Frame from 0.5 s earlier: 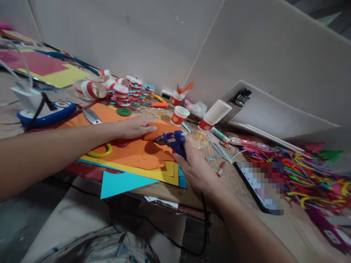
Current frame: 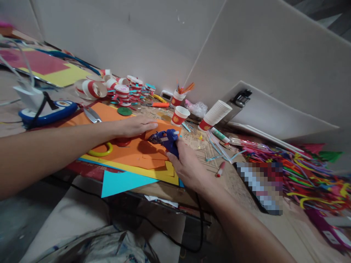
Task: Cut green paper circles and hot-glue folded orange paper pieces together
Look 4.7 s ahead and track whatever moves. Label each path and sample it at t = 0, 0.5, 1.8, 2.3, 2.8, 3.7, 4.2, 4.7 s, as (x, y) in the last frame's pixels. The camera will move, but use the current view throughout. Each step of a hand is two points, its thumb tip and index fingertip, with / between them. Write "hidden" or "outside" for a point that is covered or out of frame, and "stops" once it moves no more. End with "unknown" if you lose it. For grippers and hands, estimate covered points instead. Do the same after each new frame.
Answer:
blue hot glue gun: (167, 139) (174, 139) hidden (214, 142) (214, 144) (213, 149) stops
folded orange paper piece: (161, 128) (160, 129) (162, 138) (163, 142) (163, 142) (159, 140) (158, 143) (155, 142)
left hand: (158, 125)/(150, 132) (158, 125)/(153, 132) (160, 127)/(156, 142) (156, 143)/(156, 145) (155, 142)/(157, 146) (154, 145)/(160, 139) (148, 156)/(161, 136) (146, 158)/(164, 132)
right hand: (168, 151)/(167, 144) (175, 152)/(173, 145) unknown

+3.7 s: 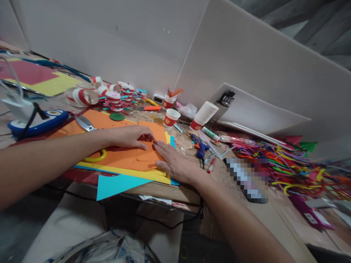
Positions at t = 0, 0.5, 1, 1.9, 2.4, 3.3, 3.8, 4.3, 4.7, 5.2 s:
blue hot glue gun: (201, 147) (201, 147) (201, 147) (201, 147) (201, 147) (199, 143) (211, 137) (193, 140) (194, 146) (194, 146)
left hand: (147, 148)/(153, 141) (142, 158)/(154, 138) (140, 161)/(156, 134) (146, 152)/(153, 135) (148, 138)/(154, 133) (138, 142)/(147, 146) (139, 142)/(146, 144) (136, 141)/(145, 145) (140, 149)/(145, 147) (138, 146)/(145, 148)
right hand: (154, 162)/(153, 145) (158, 166)/(155, 150) (149, 162)/(149, 145) (153, 160)/(150, 147) (156, 154)/(155, 153) (196, 147)/(204, 144) (209, 143)/(213, 140) (195, 147)/(197, 140) (228, 132)/(221, 136) (222, 134)/(216, 135)

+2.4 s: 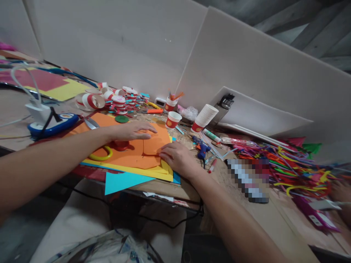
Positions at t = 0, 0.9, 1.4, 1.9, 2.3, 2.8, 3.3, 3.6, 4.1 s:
blue hot glue gun: (202, 147) (200, 144) (211, 138) (194, 142) (195, 147) stops
left hand: (151, 138)/(157, 134) (142, 143)/(150, 146) (143, 143)/(150, 145) (140, 142)/(148, 145) (144, 149)/(148, 148) (142, 147)/(148, 148) stops
right hand: (159, 154)/(157, 154) (197, 147)/(205, 145) (209, 144)/(214, 141) (196, 148)/(198, 141) (228, 133)/(221, 137) (222, 135)/(216, 136) (185, 145)/(182, 144) (150, 192)/(148, 161) (130, 192)/(138, 170)

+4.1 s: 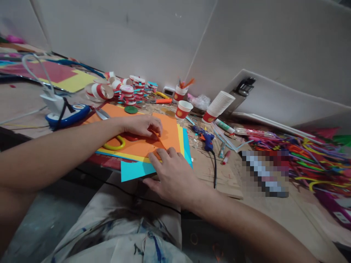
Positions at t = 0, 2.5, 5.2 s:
stack of colored paper sheets: (137, 145) (131, 132) (137, 128)
crumpled white paper: hidden (161, 177) (149, 255)
right hand: (144, 181)/(151, 160) (166, 155)/(162, 157) (165, 151)/(160, 155)

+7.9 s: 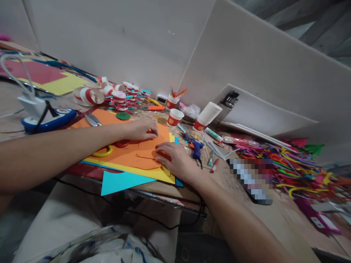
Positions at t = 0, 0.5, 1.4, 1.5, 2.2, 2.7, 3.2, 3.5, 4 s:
left hand: (156, 136)/(156, 139) (155, 139)/(156, 142) (155, 139)/(156, 141) (156, 139)/(157, 141) (159, 140)/(157, 144) (158, 142)/(157, 144) (158, 142)/(158, 145) (157, 143)/(158, 145) (159, 140)/(158, 144)
right hand: (156, 158)/(154, 153) (147, 171)/(145, 158) (155, 160)/(155, 153) (156, 156)/(155, 153) (157, 156)/(157, 154) (157, 156)/(156, 154) (157, 155)/(156, 154) (157, 155)/(156, 153) (162, 152)/(159, 154)

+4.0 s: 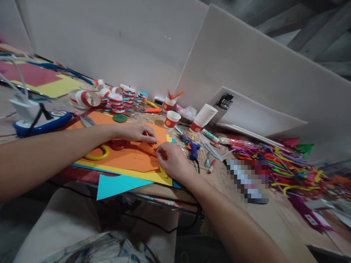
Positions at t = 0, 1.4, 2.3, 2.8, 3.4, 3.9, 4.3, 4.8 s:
blue hot glue gun: (193, 148) (205, 138) (204, 132) (184, 128) (175, 130) (201, 132) stops
folded orange paper piece: (148, 145) (159, 136) (162, 146) (158, 149) (158, 149) (158, 149) (158, 149) (162, 145)
left hand: (156, 142)/(155, 145) (150, 138)/(152, 136) (150, 155)/(153, 152) (166, 128)/(163, 134) (163, 128)/(158, 133) (164, 141)/(162, 146) (140, 197)/(148, 201) (152, 170)/(158, 161)
right hand: (159, 153)/(156, 155) (198, 142)/(199, 142) (197, 136)/(200, 133) (180, 136)/(180, 138) (172, 140)/(173, 143) (193, 135)/(196, 135) (191, 136)/(194, 136) (190, 136)/(194, 136)

